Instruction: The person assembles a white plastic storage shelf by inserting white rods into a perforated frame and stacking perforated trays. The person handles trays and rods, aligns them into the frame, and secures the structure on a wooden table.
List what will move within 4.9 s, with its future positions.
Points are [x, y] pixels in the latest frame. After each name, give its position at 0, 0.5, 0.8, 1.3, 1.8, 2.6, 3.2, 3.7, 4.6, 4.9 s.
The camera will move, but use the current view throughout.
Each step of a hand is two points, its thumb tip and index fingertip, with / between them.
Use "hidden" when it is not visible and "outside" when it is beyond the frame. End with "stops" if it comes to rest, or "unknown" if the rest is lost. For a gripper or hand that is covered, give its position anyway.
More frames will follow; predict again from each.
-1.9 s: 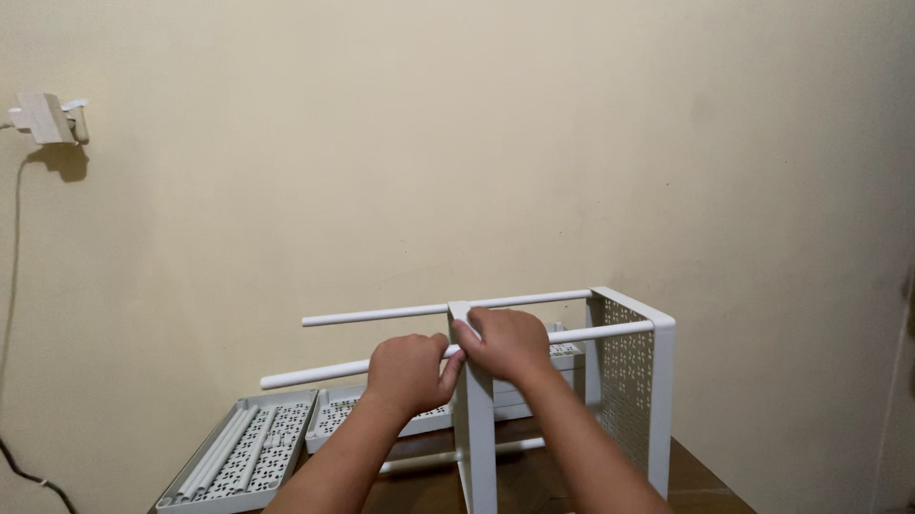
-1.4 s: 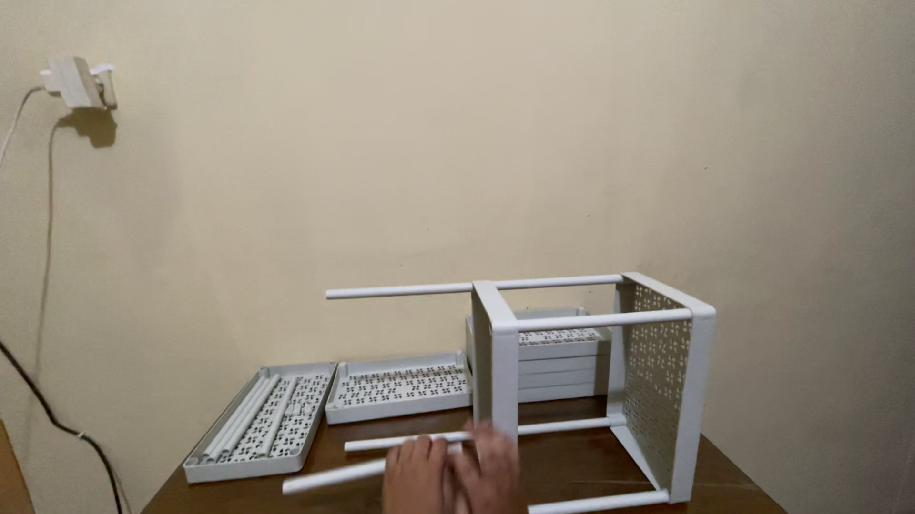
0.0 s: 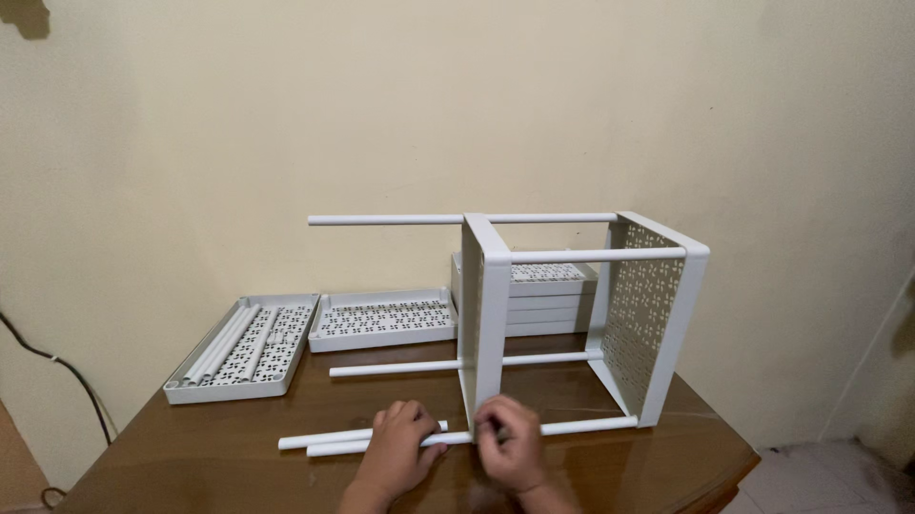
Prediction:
white perforated shelf frame: [572, 317] [573, 318] [586, 328] [580, 321] [590, 323] [578, 318] [580, 319] [585, 317] stops
left hand: [442, 450]/[436, 433] [439, 440]/[433, 434] [441, 440]/[436, 435] [461, 445]/[449, 440] [468, 451]/[457, 443] [468, 456]/[452, 447] [468, 448]/[453, 446] [467, 452]/[454, 448] [471, 452]/[456, 454] [473, 446]/[461, 437]
right hand: [486, 422]/[481, 421] [479, 438]/[494, 427] [468, 436]/[491, 432] [466, 436]/[490, 434] [467, 442]/[492, 439] [465, 442]/[494, 440] [467, 439]/[495, 437] [467, 440]/[493, 437] [470, 440]/[493, 436] [471, 434]/[493, 428]

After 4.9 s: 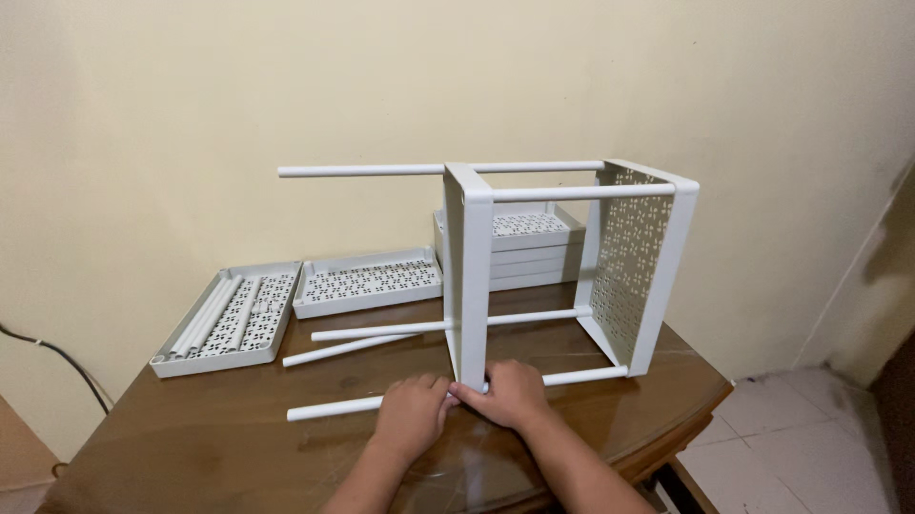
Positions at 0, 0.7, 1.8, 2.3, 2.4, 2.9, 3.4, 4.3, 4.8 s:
white plastic rod: [372, 404] [369, 420] [369, 418] [369, 402] [370, 404] [369, 418] stops
left hand: [454, 401]/[442, 393] [456, 407]/[440, 409] [454, 406]/[442, 404] [454, 396]/[444, 387] [455, 398]/[443, 392] [456, 404]/[440, 401] [457, 406]/[442, 412] [452, 409]/[439, 416] [457, 401]/[445, 398]

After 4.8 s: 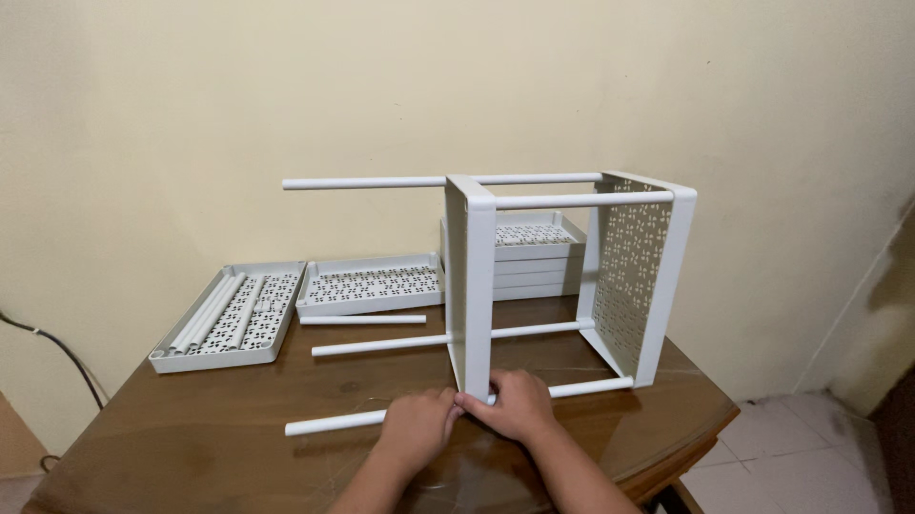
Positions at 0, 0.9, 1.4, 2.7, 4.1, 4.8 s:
white plastic rod: [372, 417] [374, 415] [369, 422] [368, 425] [378, 366] [360, 356]
left hand: [460, 407]/[448, 403] [460, 412]/[451, 400] [461, 408]/[446, 406] [454, 408]/[448, 409] [438, 402]/[429, 371] [430, 394]/[409, 364]

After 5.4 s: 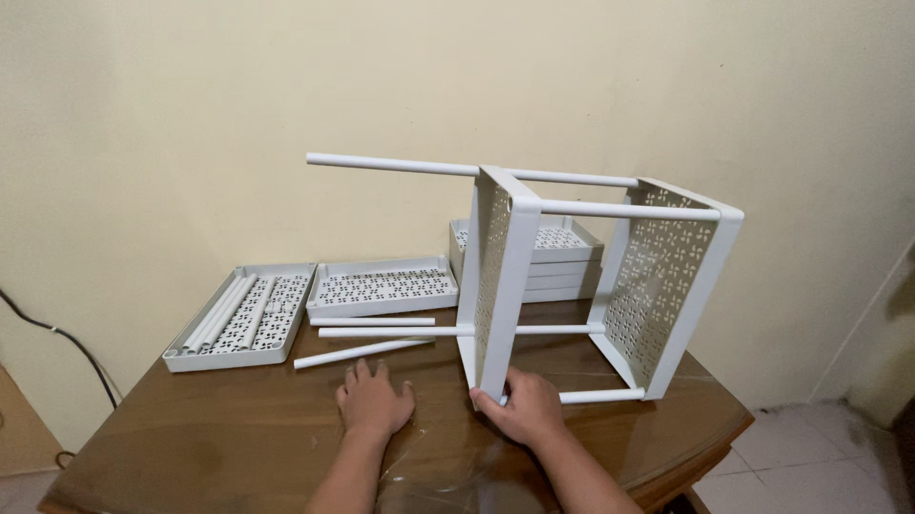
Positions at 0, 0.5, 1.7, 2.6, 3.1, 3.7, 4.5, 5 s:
white perforated shelf frame: [590, 286] [577, 287] [574, 293] [585, 267] [563, 338] stops
white plastic rod: [392, 164] [392, 164] [392, 164] [392, 164] [392, 164] [392, 164] [392, 164] [354, 373]
left hand: [405, 385]/[379, 361] [398, 381]/[383, 353] [482, 232]/[495, 229] [494, 326]/[507, 319] [481, 440]/[483, 418] [474, 456]/[480, 430] [442, 409]/[430, 400] [454, 354]/[425, 367]
right hand: [474, 394]/[491, 382] [470, 401]/[486, 389] [490, 194]/[520, 178] [485, 302]/[498, 277] [466, 433]/[480, 381] [468, 444]/[479, 415] [507, 377]/[512, 362] [458, 348]/[473, 321]

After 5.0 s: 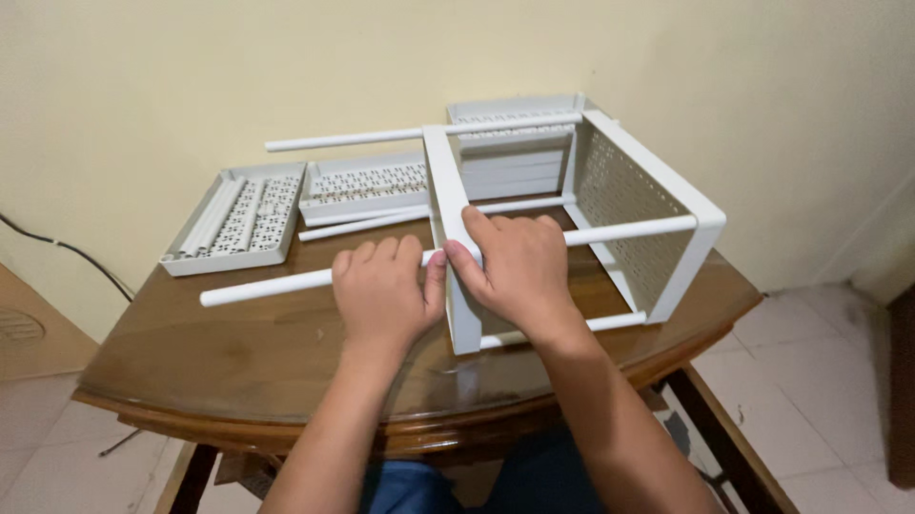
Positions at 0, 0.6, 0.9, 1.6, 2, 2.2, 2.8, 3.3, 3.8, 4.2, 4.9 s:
white plastic rod: [323, 278] [324, 293] [324, 288] [330, 276] [325, 267] [323, 260] [310, 268] [352, 312] [336, 296] [329, 238] [329, 238]
left hand: [443, 252]/[415, 267] [437, 252]/[413, 283] [439, 255]/[412, 280] [442, 267]/[426, 265] [445, 267]/[425, 271] [446, 265]/[428, 274] [432, 266]/[396, 278] [435, 314]/[425, 296] [409, 314]/[396, 302] [392, 310]/[369, 287] [405, 311]/[407, 301]
right hand: [447, 245]/[464, 216] [446, 249]/[463, 216] [448, 248]/[466, 214] [453, 249]/[468, 214] [459, 247]/[467, 214] [458, 249]/[468, 213] [461, 247]/[470, 215] [463, 247]/[473, 216] stops

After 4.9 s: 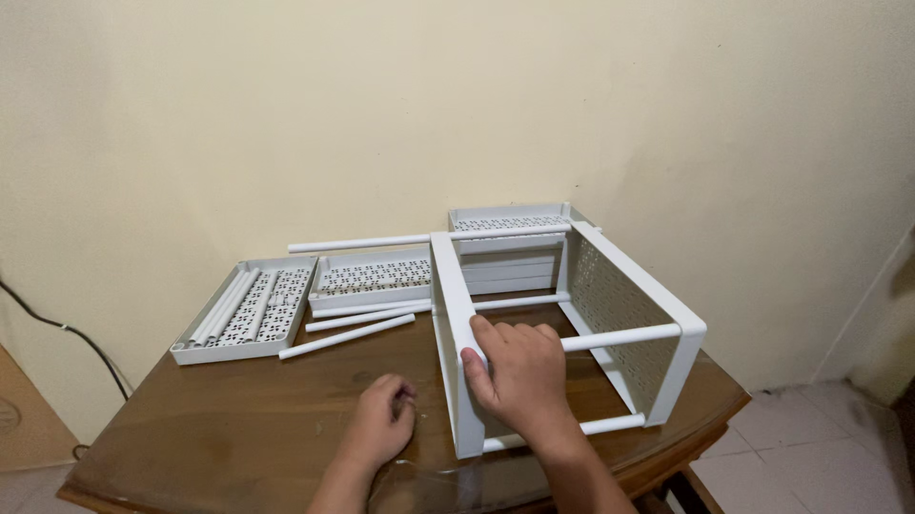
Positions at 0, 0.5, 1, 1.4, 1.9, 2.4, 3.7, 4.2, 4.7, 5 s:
white perforated shelf frame: [558, 328] [562, 321] [560, 299] [544, 276] [549, 295] [544, 290] [562, 292] [548, 291] [542, 290] [537, 292]
white plastic rod: [360, 243] [360, 243] [360, 243] [360, 243] [360, 243] [360, 243] [310, 249] [309, 242] [315, 238] [313, 233]
left hand: [406, 404]/[409, 394] [466, 323]/[469, 320] [468, 332]/[470, 315] [471, 356]/[473, 334] [475, 390]/[478, 362] [465, 392]/[468, 379] [414, 262]/[397, 239] [429, 240]/[388, 247] [429, 236]/[386, 250] [422, 238]/[415, 235]
right hand: [467, 352]/[474, 322] [467, 369]/[478, 329] [470, 384]/[482, 337] [472, 403]/[484, 356] [478, 433]/[500, 379] [468, 429]/[477, 379] [408, 223]/[427, 191] [417, 218]/[434, 181] [426, 221]/[438, 182] [432, 224]/[438, 179]

